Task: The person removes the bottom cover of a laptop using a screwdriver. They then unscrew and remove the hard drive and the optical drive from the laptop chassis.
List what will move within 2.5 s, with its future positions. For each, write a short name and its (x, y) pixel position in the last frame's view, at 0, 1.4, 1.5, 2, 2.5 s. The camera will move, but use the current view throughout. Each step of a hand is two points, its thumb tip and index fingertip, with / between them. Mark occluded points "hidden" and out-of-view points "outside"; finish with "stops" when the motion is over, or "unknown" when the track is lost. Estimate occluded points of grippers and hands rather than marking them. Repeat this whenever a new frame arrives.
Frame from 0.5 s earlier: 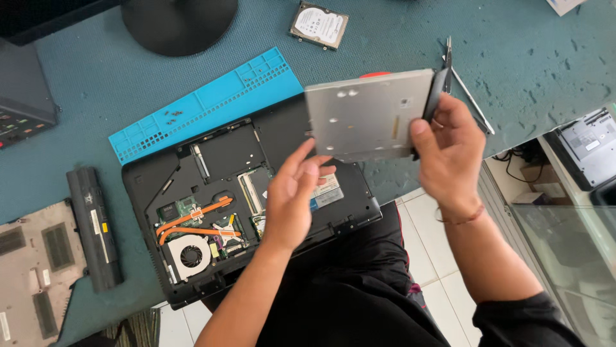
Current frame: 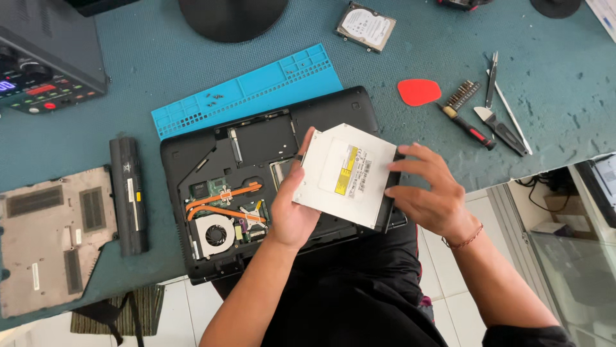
silver optical drive: (346, 177) (399, 42) (396, 29) (383, 28) (413, 23)
left hand: (302, 167)/(315, 130) (318, 185)/(313, 156) (314, 185)/(319, 168) (327, 194)/(329, 180) (342, 201)/(342, 185)
right hand: (387, 189)/(388, 193) (432, 60)/(447, 47) (428, 44)/(444, 30) (416, 30)/(425, 14) (446, 28)/(464, 11)

